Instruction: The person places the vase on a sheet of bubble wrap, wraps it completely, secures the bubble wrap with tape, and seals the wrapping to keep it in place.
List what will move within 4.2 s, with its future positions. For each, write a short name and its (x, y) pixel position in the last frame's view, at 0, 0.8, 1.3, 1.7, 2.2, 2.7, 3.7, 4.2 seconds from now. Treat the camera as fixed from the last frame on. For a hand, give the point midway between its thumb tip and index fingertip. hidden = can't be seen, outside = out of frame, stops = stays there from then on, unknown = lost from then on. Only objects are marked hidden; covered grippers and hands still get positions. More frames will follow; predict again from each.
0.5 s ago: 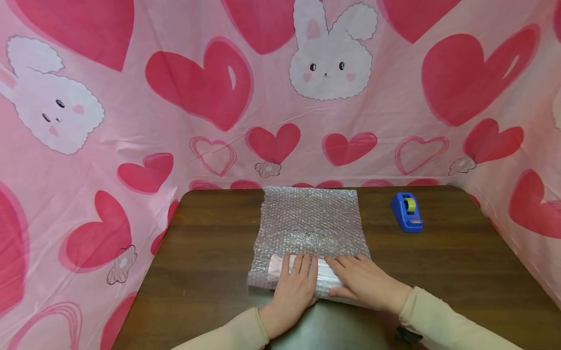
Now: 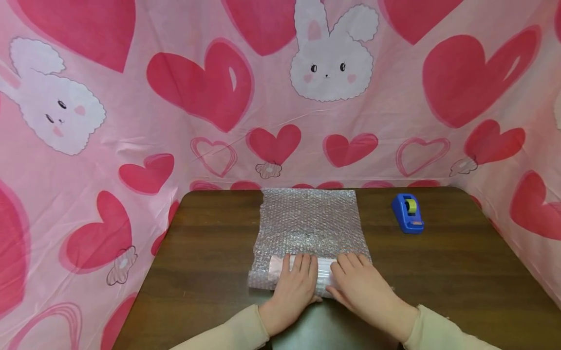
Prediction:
white ribbed vase: (317, 275) (316, 272) (315, 271) (315, 269) (315, 267) stops
left hand: (319, 282) (320, 279) (319, 275) (320, 269) (315, 272) (311, 270) stops
right hand: (332, 285) (329, 271) (327, 274) (327, 275) (326, 272) (327, 271) (319, 256) (319, 271)

